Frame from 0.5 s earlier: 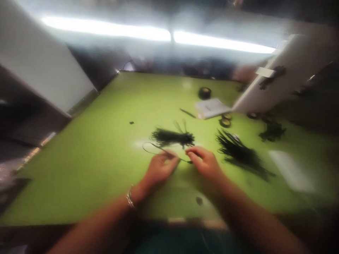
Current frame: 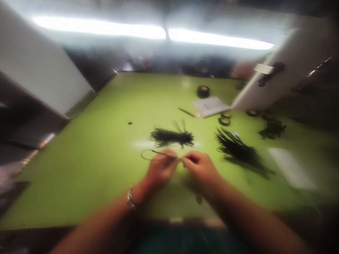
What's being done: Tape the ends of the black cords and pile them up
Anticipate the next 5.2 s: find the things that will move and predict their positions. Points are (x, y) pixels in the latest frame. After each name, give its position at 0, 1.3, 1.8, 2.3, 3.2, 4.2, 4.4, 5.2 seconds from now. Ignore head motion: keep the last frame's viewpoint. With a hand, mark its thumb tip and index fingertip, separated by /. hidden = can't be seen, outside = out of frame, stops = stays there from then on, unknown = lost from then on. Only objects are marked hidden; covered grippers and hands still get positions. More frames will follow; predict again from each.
black looped cord: (166, 155) (166, 161) (167, 161) (164, 158) (166, 162) (172, 161) (172, 163) (173, 164)
black tape roll with yellow core: hidden (177, 172) (173, 179) (175, 175) (178, 169) hidden hidden hidden
left hand: (177, 160)/(179, 162) (183, 161)/(182, 161) (182, 164)/(179, 173) (178, 158)/(176, 167) (181, 161)/(179, 166) (178, 161)/(176, 167) (182, 166)/(178, 167) (181, 164)/(177, 168)

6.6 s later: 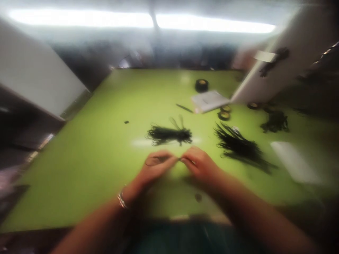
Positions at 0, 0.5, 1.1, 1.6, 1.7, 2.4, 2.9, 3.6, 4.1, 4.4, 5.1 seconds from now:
black tape roll with yellow core: hidden hidden (164, 169) (162, 166) (162, 165) (160, 162) (165, 168) (162, 161) (164, 169) (160, 158) (166, 171)
right hand: (181, 160)/(181, 164) (179, 162)/(178, 162) (190, 158)/(183, 156) (180, 163)/(181, 172) (182, 163)/(181, 169) (179, 162)/(178, 167) (190, 155)/(183, 154) (180, 161)/(178, 166) (189, 158)/(182, 158) (181, 161)/(176, 157) (187, 159)/(185, 158)

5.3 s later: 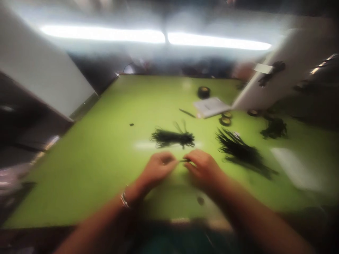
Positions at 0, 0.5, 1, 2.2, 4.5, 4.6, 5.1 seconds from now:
black looped cord: (184, 161) (185, 160) (183, 163) (183, 161) (265, 168) (265, 168) hidden
black tape roll with yellow core: (166, 161) (168, 160) (168, 161) (169, 159) hidden (180, 212) (175, 176)
left hand: (179, 162)/(175, 167) (182, 161)/(180, 166) (180, 163)/(177, 166) (181, 163)/(181, 159) (190, 253)/outside (195, 231)/(188, 234) (188, 171)/(183, 173)
right hand: (185, 163)/(184, 162) (186, 161)/(186, 164) (188, 162)/(189, 169) (185, 162)/(182, 165) outside (251, 221)/(241, 236) (226, 167)/(220, 171)

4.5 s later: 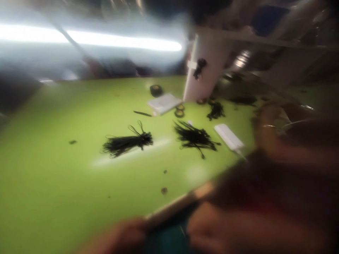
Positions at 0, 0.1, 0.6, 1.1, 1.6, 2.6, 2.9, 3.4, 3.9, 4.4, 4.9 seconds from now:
black tape roll with yellow core: hidden (133, 213) (129, 181) (128, 168) (129, 171) (120, 172) (121, 172) (122, 173) (123, 173) (125, 174) (128, 173)
black looped cord: hidden hidden hidden hidden hidden (129, 146) (110, 155) (118, 159) (111, 160) (115, 161) (117, 160)
left hand: (146, 245)/(143, 252) (148, 223)/(142, 230) (142, 171)/(138, 175) (140, 167)/(137, 158) (141, 166)/(142, 167) (127, 159)/(127, 161) (127, 158)/(129, 159) (128, 160)/(129, 160) (127, 157)/(129, 163) (124, 155)/(128, 169) (130, 158)/(132, 165)
right hand: (188, 242)/(204, 248) (187, 191)/(187, 206) (173, 156)/(172, 160) (146, 155)/(144, 153) (141, 159)/(147, 165) (147, 137)/(146, 140) (136, 150)/(134, 152) (135, 156)/(130, 159) (134, 159)/(130, 158) (135, 160)/(131, 166) (136, 158)/(135, 163)

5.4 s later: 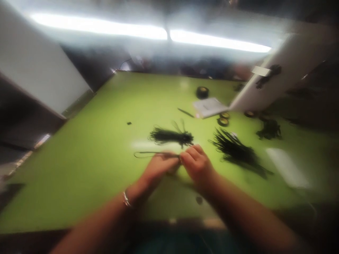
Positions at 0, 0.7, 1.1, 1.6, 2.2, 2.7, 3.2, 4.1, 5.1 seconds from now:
black tape roll with yellow core: (173, 169) hidden hidden (172, 171) (168, 162) (169, 172) (171, 171) (172, 169) hidden
black looped cord: (162, 154) (162, 159) (164, 157) (168, 157) (168, 160) (169, 158) (170, 157) (174, 155) (173, 159)

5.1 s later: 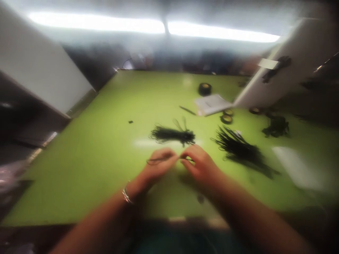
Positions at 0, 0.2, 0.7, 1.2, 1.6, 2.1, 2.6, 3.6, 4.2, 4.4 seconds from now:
black tape roll with yellow core: hidden hidden (169, 167) (166, 157) (168, 157) (168, 162) (168, 167) (170, 166) (171, 160) (168, 157)
black looped cord: (174, 157) (174, 158) (178, 155) (178, 157) (180, 156) (180, 155) (181, 156) stops
right hand: (182, 159)/(182, 162) (182, 160)/(184, 168) (189, 155)/(190, 158) (182, 159)/(183, 164) (186, 157)/(186, 162) (182, 160)/(179, 161) (188, 156)/(186, 158) (188, 157)/(186, 159) (183, 161)/(185, 168) (186, 158)/(186, 162)

